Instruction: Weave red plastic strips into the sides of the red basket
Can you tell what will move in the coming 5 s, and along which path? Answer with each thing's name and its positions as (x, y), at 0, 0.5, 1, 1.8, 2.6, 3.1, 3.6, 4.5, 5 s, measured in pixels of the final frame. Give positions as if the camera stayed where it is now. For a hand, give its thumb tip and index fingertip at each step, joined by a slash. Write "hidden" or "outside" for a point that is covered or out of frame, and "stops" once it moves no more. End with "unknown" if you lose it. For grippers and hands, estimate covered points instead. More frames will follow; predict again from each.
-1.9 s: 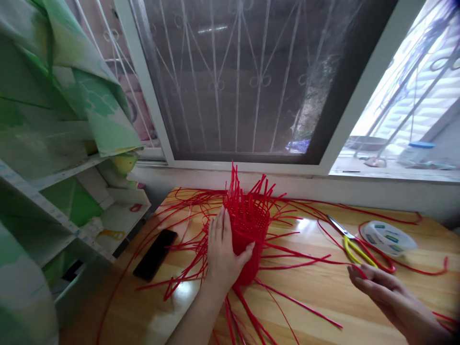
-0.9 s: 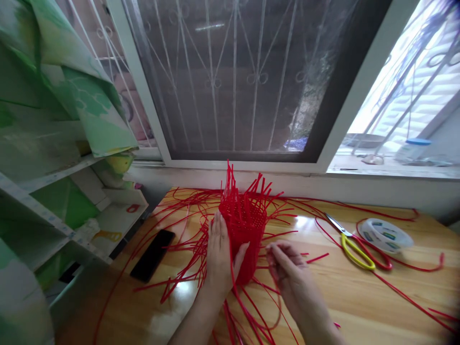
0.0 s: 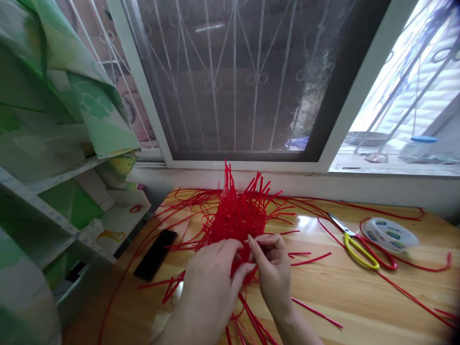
red woven basket: (239, 235) (239, 235) (237, 239) (240, 239) (245, 244) (245, 243) (242, 242) stops
red plastic weaving strip: (242, 251) (236, 245) (236, 227) (234, 229) (237, 235) (236, 231) (234, 228) (235, 229) (245, 235)
left hand: (244, 266)/(243, 254) (228, 247)/(232, 251) (220, 232)/(222, 238) (229, 229)/(229, 234) (233, 237)/(237, 237) (231, 230)/(233, 233) (229, 229)/(230, 232) (229, 231)/(232, 233) (233, 228)/(233, 228)
right hand: (249, 240)/(260, 246) (240, 246)/(245, 251) (253, 239)/(247, 229) (263, 200)/(255, 201) (243, 222)/(232, 217) (244, 224)/(232, 228) (233, 220)/(226, 225) (249, 213)/(240, 209) (252, 243)/(261, 253)

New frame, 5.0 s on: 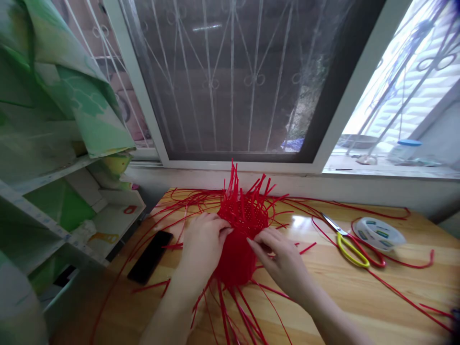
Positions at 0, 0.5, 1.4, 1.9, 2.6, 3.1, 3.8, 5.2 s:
red plastic weaving strip: (243, 236) (265, 237) (298, 236) (290, 234) (268, 234) (282, 251) (250, 237) (248, 216)
left hand: (230, 228)/(231, 229) (217, 216)/(223, 201) (235, 214)/(230, 211) (233, 212)/(226, 194) (224, 242)/(235, 227) (235, 244)/(238, 233) (247, 244)/(252, 230) (245, 233)/(245, 237)
right hand: (250, 244)/(259, 253) (289, 239)/(299, 251) (347, 243)/(355, 254) (362, 235)/(337, 236) (279, 238)/(280, 225) (313, 229)/(311, 226) (239, 272)/(244, 267) (258, 218)/(255, 223)

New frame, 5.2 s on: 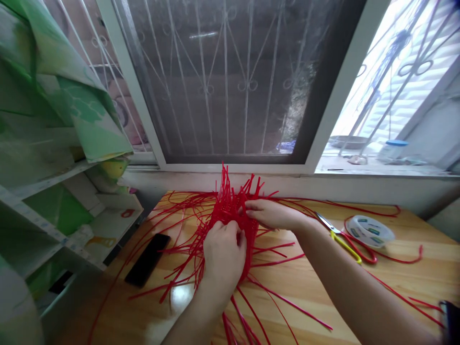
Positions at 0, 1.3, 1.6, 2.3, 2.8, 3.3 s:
red plastic weaving strip: (241, 216) (255, 187) (274, 184) (267, 196) (262, 180) (246, 178)
left hand: (237, 232)/(238, 236) (243, 244)/(244, 218) (243, 238)/(240, 218) (235, 229)/(233, 225) (232, 233)/(228, 216) (229, 235)/(229, 220)
right hand: (250, 218)/(247, 223) (261, 178)/(261, 180) (292, 167)/(292, 171) (283, 175)/(287, 184) (289, 167)/(284, 172) (263, 171)/(262, 171)

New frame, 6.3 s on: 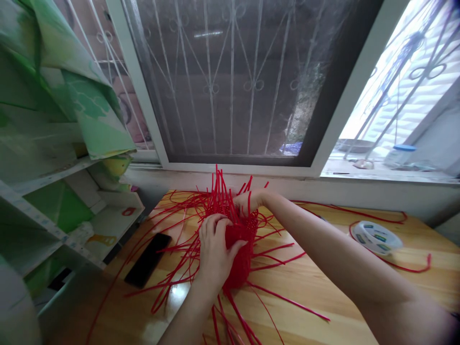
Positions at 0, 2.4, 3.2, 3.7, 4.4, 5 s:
red plastic weaving strip: (235, 210) (233, 211) (238, 198) (236, 201) (233, 204) (239, 214)
left hand: (240, 238)/(232, 224) (243, 237)/(231, 226) (241, 233)/(231, 231) stops
right hand: (242, 225)/(231, 229) (239, 228)/(227, 227) (248, 205)/(236, 203) unknown

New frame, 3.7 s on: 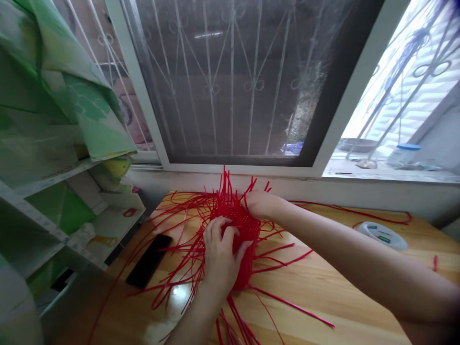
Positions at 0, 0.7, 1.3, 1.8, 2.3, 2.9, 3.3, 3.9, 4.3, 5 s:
red plastic weaving strip: (237, 202) (234, 205) (240, 216) (241, 217) (241, 218) (241, 219) (241, 218) (241, 218) (240, 216) (237, 213)
left hand: (243, 239)/(237, 235) (238, 238)/(234, 234) (239, 237)/(234, 234) (239, 237)/(235, 234) (239, 237)/(234, 233) (240, 237)/(236, 234) (240, 237)/(235, 233) (240, 236)/(236, 233) (240, 236)/(235, 233) (236, 231)/(236, 232)

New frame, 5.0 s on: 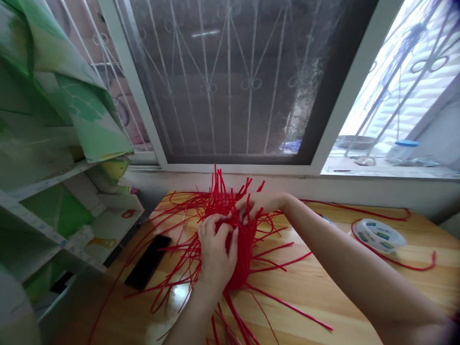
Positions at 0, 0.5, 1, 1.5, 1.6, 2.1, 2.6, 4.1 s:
red plastic weaving strip: (234, 213) (236, 208) (235, 195) (262, 180) (258, 185) (229, 187) (235, 205) hidden
left hand: (233, 231)/(234, 231) (239, 243)/(234, 232) (233, 239)/(229, 232) (236, 239)/(229, 228) (237, 238)/(229, 227) (237, 238)/(231, 228) (236, 239)/(230, 230) (332, 329)/(325, 315)
right hand: (246, 227)/(228, 226) (249, 220)/(239, 228) (249, 202)/(241, 208) (278, 172)/(275, 173) (270, 185)/(274, 190) (229, 195)/(240, 201) (239, 216)/(236, 218) (280, 277)/(265, 263)

